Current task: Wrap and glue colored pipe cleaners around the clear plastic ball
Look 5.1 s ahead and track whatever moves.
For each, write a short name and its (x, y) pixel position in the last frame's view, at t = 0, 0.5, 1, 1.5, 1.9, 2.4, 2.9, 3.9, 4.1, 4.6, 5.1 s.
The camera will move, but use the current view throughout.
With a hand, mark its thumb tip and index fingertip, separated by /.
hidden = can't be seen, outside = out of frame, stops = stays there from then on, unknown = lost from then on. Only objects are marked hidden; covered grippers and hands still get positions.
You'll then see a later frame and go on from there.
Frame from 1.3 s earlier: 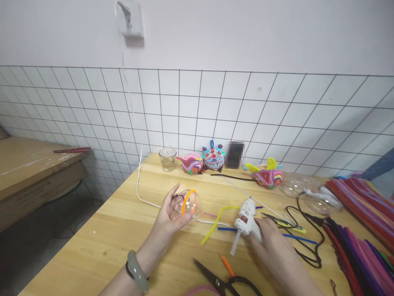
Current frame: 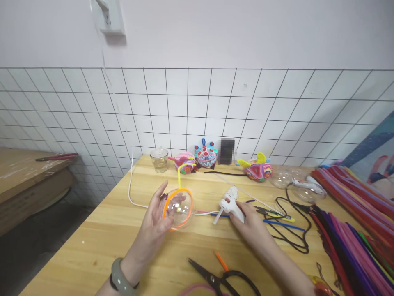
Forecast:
clear plastic ball with orange band: (179, 208) (182, 210) (186, 215) (211, 266) (204, 247) (205, 242) (205, 249) stops
white hot glue gun: (230, 203) (233, 201) (227, 211) (231, 213) stops
yellow pipe cleaner: (179, 170) (179, 170) (179, 170) (237, 203) (297, 247) (253, 252) (247, 253) (241, 253) (239, 253) stops
left hand: (174, 212)/(166, 183) (177, 213)/(171, 186) (180, 220)/(175, 188) outside/(210, 217) (200, 275)/(203, 210) (208, 262)/(211, 222) (212, 270)/(212, 231) (211, 271)/(212, 233) (210, 270)/(212, 233) (212, 270)/(214, 234) (211, 267)/(215, 236)
right hand: (233, 214)/(230, 206) (235, 211)/(235, 204) (234, 222)/(231, 214) (224, 251)/(207, 233) (241, 230)/(235, 235) (230, 248)/(225, 258) (224, 250)/(220, 259) (221, 251)/(217, 261) (221, 251)/(218, 261) (222, 250)/(218, 259) (221, 251)/(218, 263)

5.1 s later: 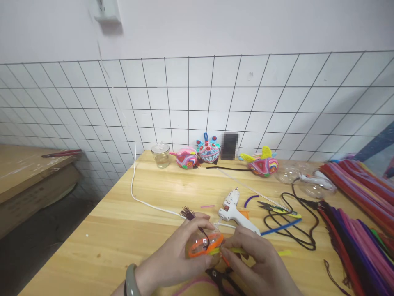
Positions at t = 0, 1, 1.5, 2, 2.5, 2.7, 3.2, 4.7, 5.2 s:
yellow pipe cleaner: (240, 251) (238, 248) (236, 244) (219, 247) (219, 246) stops
left hand: (212, 263)/(216, 233) (212, 261)/(216, 234) (209, 261)/(214, 233) (211, 258)/(212, 231) (210, 258)/(212, 233) (210, 257)/(213, 235) (209, 255)/(213, 234) (198, 234)/(210, 230) (207, 248)/(212, 230)
right hand: (223, 247)/(220, 259) (225, 245)/(222, 252) (226, 243)/(223, 252) (223, 241)/(223, 247) (221, 239)/(224, 246) stops

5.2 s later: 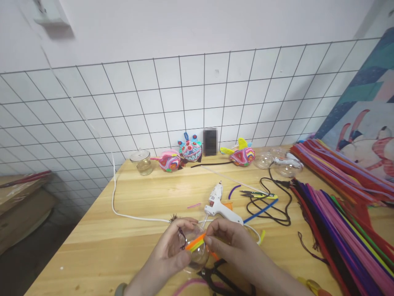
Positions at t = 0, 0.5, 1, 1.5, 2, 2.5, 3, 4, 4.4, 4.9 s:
clear plastic ball with orange band: (193, 248) (193, 248) (193, 247) (193, 246) (193, 246) (188, 241) (181, 230) (163, 216) (179, 232) (187, 238)
yellow pipe cleaner: (199, 244) (199, 246) (200, 252) (213, 247) (212, 249) (201, 244) (202, 237) (203, 211) (211, 203) (243, 256)
left hand: (188, 252)/(195, 231) (193, 251)/(196, 223) (190, 261)/(190, 216) (190, 256)/(191, 215) (195, 252)/(198, 225) (190, 247)/(192, 222) (183, 240)/(186, 215) (168, 216)/(165, 201) (174, 220)/(177, 211) (189, 233)/(187, 217)
right hand: (202, 239)/(206, 243) (202, 241)/(206, 243) (201, 247)/(195, 228) (201, 248)/(193, 223) (199, 254)/(191, 226) (206, 238)/(202, 213) (207, 236)/(199, 240) (237, 201)/(233, 198) (214, 223)/(206, 207) (215, 254)/(202, 237)

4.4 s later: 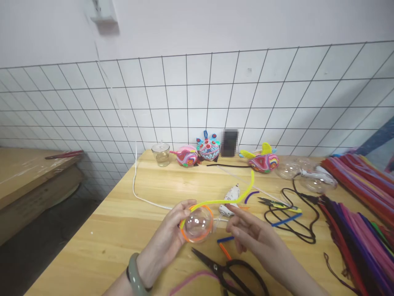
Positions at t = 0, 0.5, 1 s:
clear plastic ball with orange band: (197, 224) (203, 231) (191, 212)
yellow pipe cleaner: (231, 202) (264, 259) (212, 252)
left hand: (192, 211)/(195, 204) (207, 226)/(204, 211) (193, 216)/(190, 198)
right hand: (234, 222)/(223, 206) (233, 251)/(221, 232) (223, 261)/(206, 242)

